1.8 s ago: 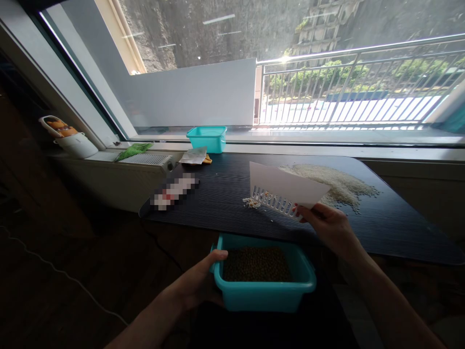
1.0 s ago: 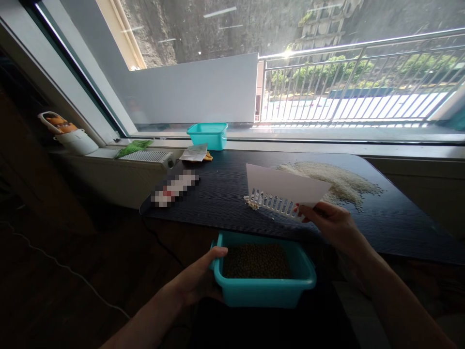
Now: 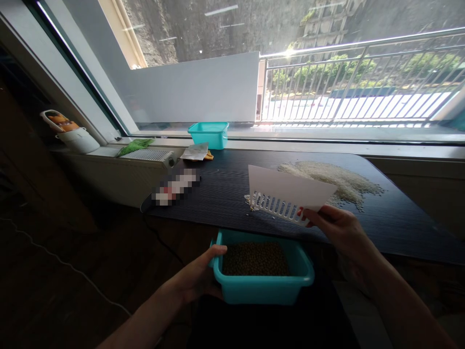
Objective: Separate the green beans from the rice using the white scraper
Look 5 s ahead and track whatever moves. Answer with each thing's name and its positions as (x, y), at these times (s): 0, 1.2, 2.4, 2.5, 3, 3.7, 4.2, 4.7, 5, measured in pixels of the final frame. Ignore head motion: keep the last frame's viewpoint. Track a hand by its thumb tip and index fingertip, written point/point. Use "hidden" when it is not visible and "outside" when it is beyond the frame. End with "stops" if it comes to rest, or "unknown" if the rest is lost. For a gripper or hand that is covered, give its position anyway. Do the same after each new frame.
white slotted scraper: (288, 193) (273, 187) (267, 195) (266, 194) (274, 206) (316, 195) (316, 181) (297, 190) (291, 194)
teal tub with green beans: (262, 269) (256, 265) (252, 262) (252, 263) (251, 263) (256, 267) (272, 272) (272, 273) (264, 269)
left hand: (226, 245)/(238, 252) (221, 244)/(234, 252) (218, 243)/(230, 250) (217, 243)/(230, 251) (217, 244)/(230, 251) (222, 244)/(233, 249) (236, 245)/(247, 254) (236, 244)/(247, 253) (231, 243)/(243, 252)
right hand: (303, 210)/(299, 210) (287, 201)/(287, 204) (284, 210)/(282, 209) (283, 211)/(280, 209) (283, 230)/(278, 220) (322, 216)/(325, 219) (324, 201)/(323, 200) (311, 207)/(308, 205) (307, 213)/(303, 208)

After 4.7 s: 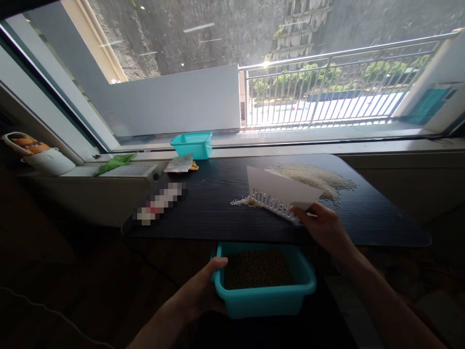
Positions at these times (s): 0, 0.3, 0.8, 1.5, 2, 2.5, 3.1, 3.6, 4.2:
white slotted scraper: (280, 193) (274, 198) (264, 194) (273, 191) (269, 196) (237, 197) (243, 207) (248, 214) (299, 188)
teal tub with green beans: (263, 280) (255, 277) (251, 275) (244, 274) (246, 274) (246, 272) (232, 269) (237, 271) (252, 278)
left hand: (225, 256)/(238, 263) (219, 255)/(233, 263) (214, 256)/(230, 265) (207, 258)/(223, 262) (209, 257)/(225, 263) (209, 256)/(224, 261) (196, 254)/(213, 264) (201, 259)/(216, 264) (215, 261)/(227, 264)
right hand: (294, 209)/(291, 207) (290, 215)/(287, 211) (278, 211)/(275, 207) (287, 207)/(285, 202) (285, 211)/(282, 207) (256, 206)/(253, 202) (260, 219)/(257, 217) (264, 233)/(260, 229) (307, 205)/(306, 207)

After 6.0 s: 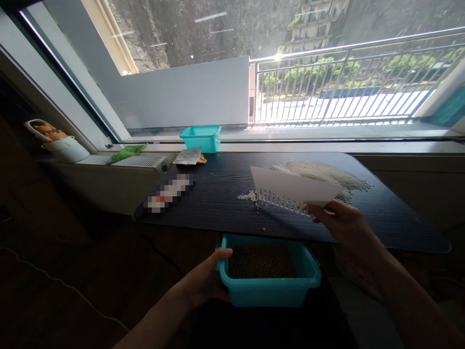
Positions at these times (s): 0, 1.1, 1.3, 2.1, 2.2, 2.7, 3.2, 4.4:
white slotted scraper: (292, 190) (272, 198) (268, 220) (290, 180) (288, 182) (290, 188) (286, 192) (286, 182)
teal tub with green beans: (268, 271) (261, 268) (257, 268) (256, 266) (256, 266) (256, 266) (256, 266) hidden
left hand: (231, 249)/(244, 259) (225, 248)/(238, 255) (222, 247)/(235, 254) stops
right hand: (307, 206)/(304, 203) (291, 213)/(288, 209) (293, 228)/(289, 226) (301, 194)/(302, 196) (301, 196)/(302, 198) (305, 203)/(303, 204) (303, 207)/(300, 206) (304, 197)/(301, 201)

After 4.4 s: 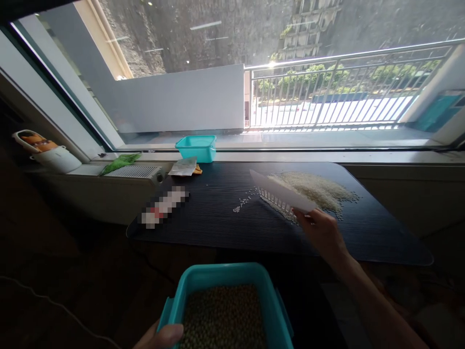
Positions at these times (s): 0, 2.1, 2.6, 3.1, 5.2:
white slotted scraper: (280, 195) (404, 208) (362, 197) (345, 187) (316, 168)
teal tub with green beans: hidden hidden hidden (233, 171) (326, 150)
right hand: (296, 210)/(294, 214) (409, 183)/(411, 189) (363, 173)/(362, 179) (345, 177)/(337, 175) (331, 174)/(320, 174)

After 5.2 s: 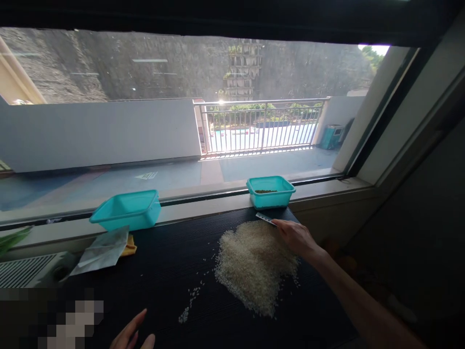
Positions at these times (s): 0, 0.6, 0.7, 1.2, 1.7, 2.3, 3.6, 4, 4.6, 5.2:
white slotted scraper: (266, 219) (295, 227) (289, 231) (265, 229) (179, 311) (224, 254) hidden hidden hidden (312, 254)
empty teal tub: (127, 211) (127, 211) (127, 211) (127, 211) (127, 211) (128, 209) hidden outside outside outside
right hand: (279, 226)/(271, 224) (304, 232)/(297, 231) (301, 242)/(294, 238) (276, 238)/(270, 230) (193, 278)/(185, 276) (231, 237)/(226, 237) unknown

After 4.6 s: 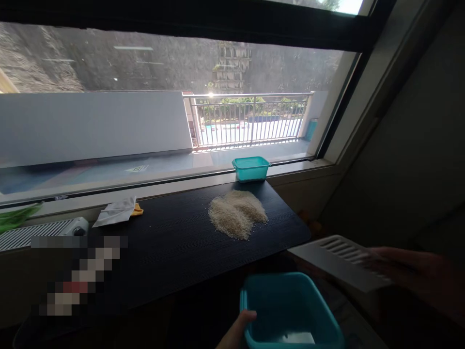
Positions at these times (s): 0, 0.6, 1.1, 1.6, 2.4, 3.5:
white slotted scraper: hidden (274, 200) (278, 213) (285, 225) (302, 252) (282, 228)
empty teal tub: (289, 314) (284, 274) (288, 282) (289, 283) (289, 285) (283, 283)
left hand: (253, 306)/(274, 310) (256, 271)/(270, 285) (261, 279)/(267, 291) (260, 280)/(265, 289) (261, 280)/(263, 286) (256, 277)/(259, 287)

